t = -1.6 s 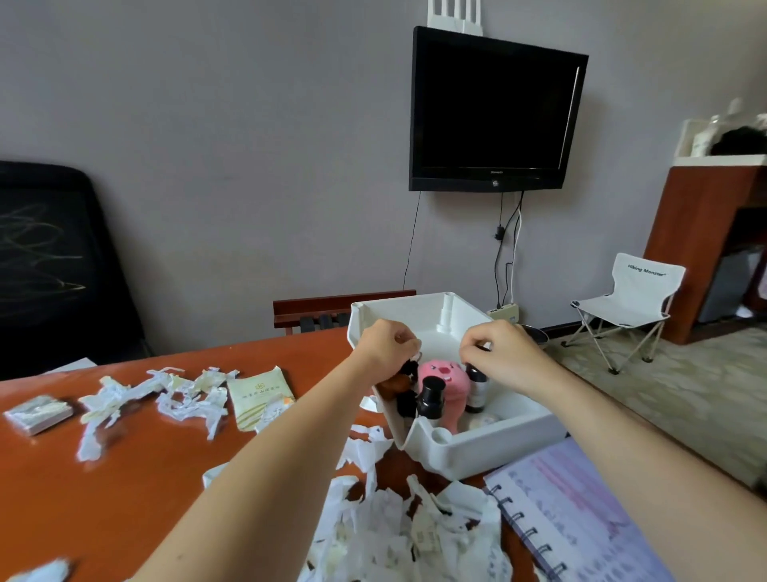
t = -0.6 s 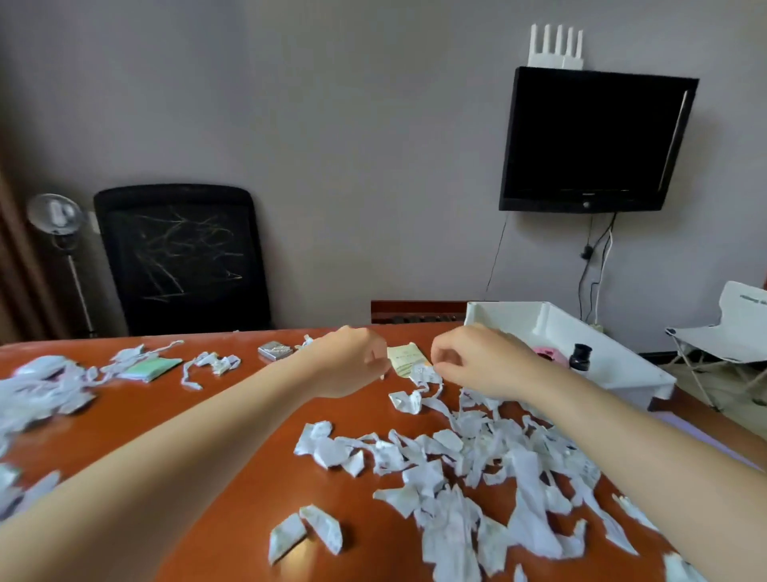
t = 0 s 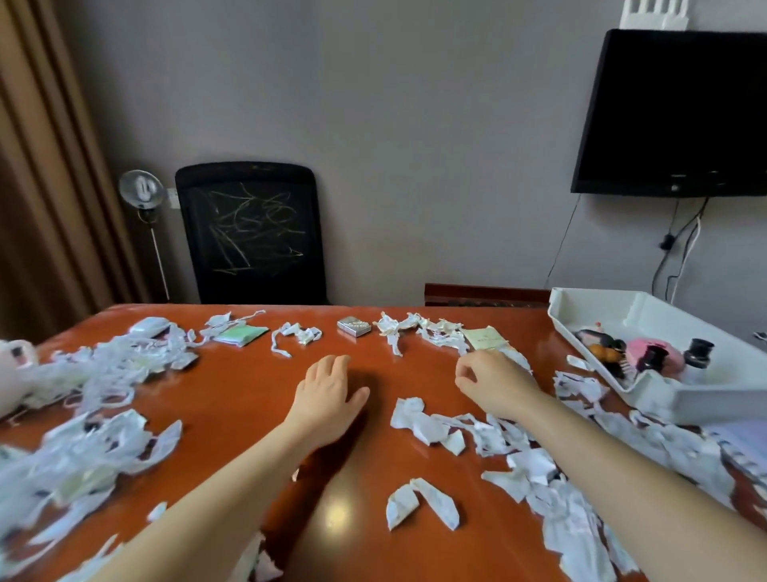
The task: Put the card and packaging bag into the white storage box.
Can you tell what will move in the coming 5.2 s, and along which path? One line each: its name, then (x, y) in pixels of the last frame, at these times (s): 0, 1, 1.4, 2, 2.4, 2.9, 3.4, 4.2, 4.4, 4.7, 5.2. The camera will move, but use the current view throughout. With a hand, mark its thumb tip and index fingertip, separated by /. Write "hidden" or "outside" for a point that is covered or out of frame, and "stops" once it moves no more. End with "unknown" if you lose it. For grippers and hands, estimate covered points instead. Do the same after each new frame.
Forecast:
small clear card case: (354, 326) (359, 327) (367, 346) (363, 361) (367, 353) (369, 346) (397, 325) (514, 298) (567, 306) (594, 298) (617, 301)
pale yellow packaging bag: (485, 340) (467, 344) (462, 355) (459, 362) (459, 359) (447, 324) (458, 305) (595, 266) (638, 269) (672, 279) (657, 319)
left hand: (366, 383)/(350, 352) (371, 322)/(352, 307) (383, 353)/(366, 325) (385, 361)/(357, 355) (388, 365)/(368, 348) (375, 337)/(374, 332) (406, 311)/(399, 309) (513, 278)/(504, 278) (566, 288)/(557, 285) (587, 280)/(580, 283) (612, 287)/(602, 292)
right hand: (458, 373)/(456, 382) (458, 346)/(479, 319) (454, 347)/(471, 325) (445, 357)/(462, 349) (449, 351)/(457, 345) (453, 313)/(452, 319) (463, 298)/(471, 302) (608, 262)/(603, 262) (650, 267)/(650, 268) (681, 277)/(685, 275) (664, 313)/(664, 290)

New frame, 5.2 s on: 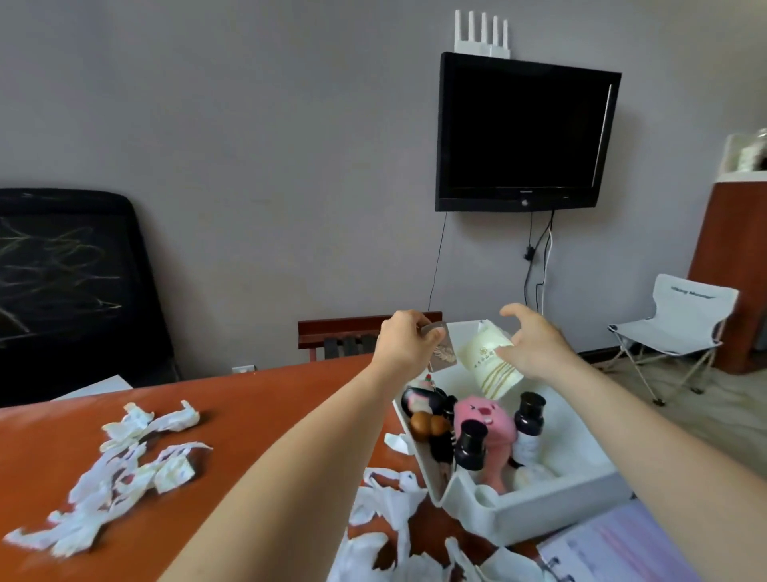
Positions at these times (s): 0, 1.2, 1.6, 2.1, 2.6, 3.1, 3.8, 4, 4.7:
small clear card case: (439, 346) (450, 390) (450, 390) hidden hidden hidden hidden hidden hidden
pale yellow packaging bag: (490, 360) (490, 390) (490, 390) hidden hidden hidden hidden hidden hidden
left hand: (437, 324)/(431, 331) (456, 354)/(450, 357) (441, 338)/(436, 347) (278, 410)/(287, 427) outside unknown
right hand: (499, 351)/(497, 319) (510, 360)/(509, 384) (501, 356)/(505, 358) (324, 401)/(337, 442) outside unknown

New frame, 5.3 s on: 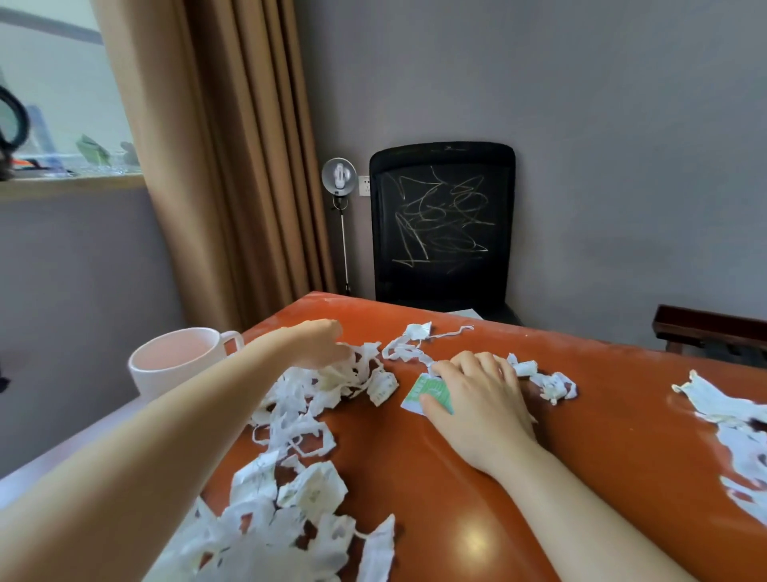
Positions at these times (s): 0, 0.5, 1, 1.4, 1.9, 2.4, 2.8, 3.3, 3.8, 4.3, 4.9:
small white rounded case: (356, 340) (353, 356) (355, 365) (356, 373) (358, 383) (362, 374) (376, 319) hidden hidden hidden outside
green and white packet: (429, 395) (433, 398) (432, 397) (432, 397) (440, 395) (457, 387) (506, 358) hidden hidden hidden outside
left hand: (346, 348)/(340, 337) (355, 371)/(346, 350) (345, 343)/(340, 372) (353, 359)/(343, 374) (367, 397)/(345, 377) (372, 394)/(358, 345) (405, 348)/(381, 302) unknown
right hand: (420, 383)/(425, 358) (409, 395)/(448, 370) (406, 395)/(441, 366) (404, 395)/(440, 363) (437, 384)/(440, 331) (458, 379)/(458, 361) (511, 357)/(528, 317) unknown

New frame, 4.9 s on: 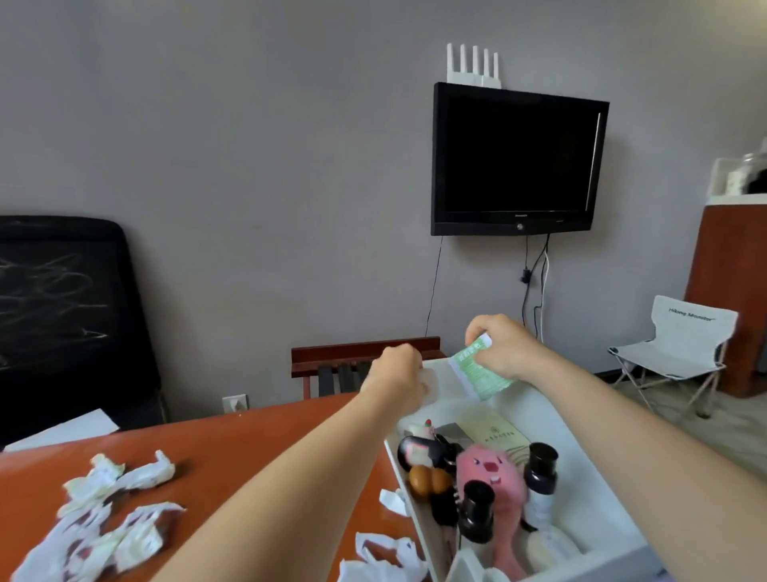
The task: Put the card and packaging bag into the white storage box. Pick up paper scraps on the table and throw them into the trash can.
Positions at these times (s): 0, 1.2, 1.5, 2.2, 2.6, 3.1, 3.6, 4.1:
small white rounded case: (427, 384) (426, 409) stops
green and white packet: (483, 367) (474, 408) stops
left hand: (419, 381)/(416, 375) (417, 373)/(410, 384) (323, 435)/(318, 446) unknown
right hand: (490, 352)/(469, 346) (444, 367)/(440, 375) (381, 410)/(387, 425) unknown

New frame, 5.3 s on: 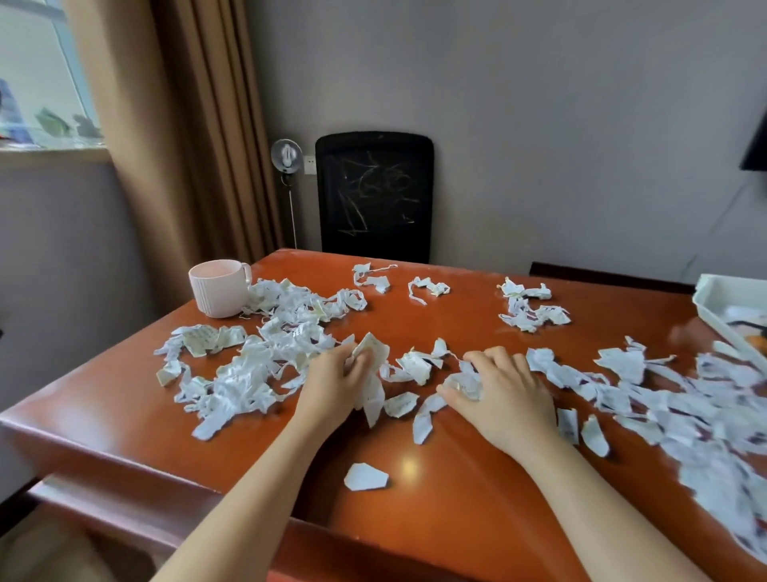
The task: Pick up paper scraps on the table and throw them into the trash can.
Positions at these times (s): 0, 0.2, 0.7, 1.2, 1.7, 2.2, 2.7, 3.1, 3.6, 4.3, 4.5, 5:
bunch of wide paper scraps: (369, 372) (368, 369) (366, 372) (358, 359) (307, 304) outside outside outside outside outside hidden hidden
bunch of crumpled paper strips: (460, 386) (460, 388) (463, 375) (487, 336) (429, 277) (141, 339) outside outside outside outside hidden hidden
left hand: (368, 349)/(360, 379) (369, 347)/(360, 376) (368, 347)/(356, 376) (355, 336)/(352, 369) (310, 271)/(308, 308) (31, 347)/(64, 380) outside outside outside outside outside outside
right hand: (439, 379)/(463, 347) (440, 381)/(463, 356) (459, 367)/(465, 382) (481, 323)/(485, 348) (425, 260)/(415, 278) (139, 322)/(136, 337) outside outside outside outside outside outside

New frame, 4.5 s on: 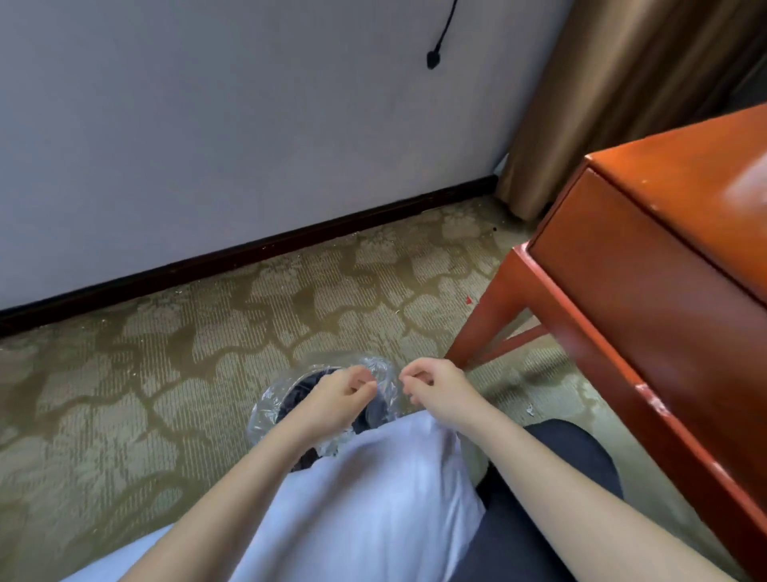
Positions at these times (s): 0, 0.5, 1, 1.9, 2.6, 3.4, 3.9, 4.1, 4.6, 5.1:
bunch of torn white paper strips: outside outside outside outside outside outside outside outside outside (351, 293)
small wad of paper scraps: outside outside outside outside outside outside outside outside outside (447, 283)
left hand: (376, 381)/(380, 386) outside/(729, 414) outside outside outside outside outside unknown
right hand: (403, 379)/(397, 384) outside outside outside outside outside unknown

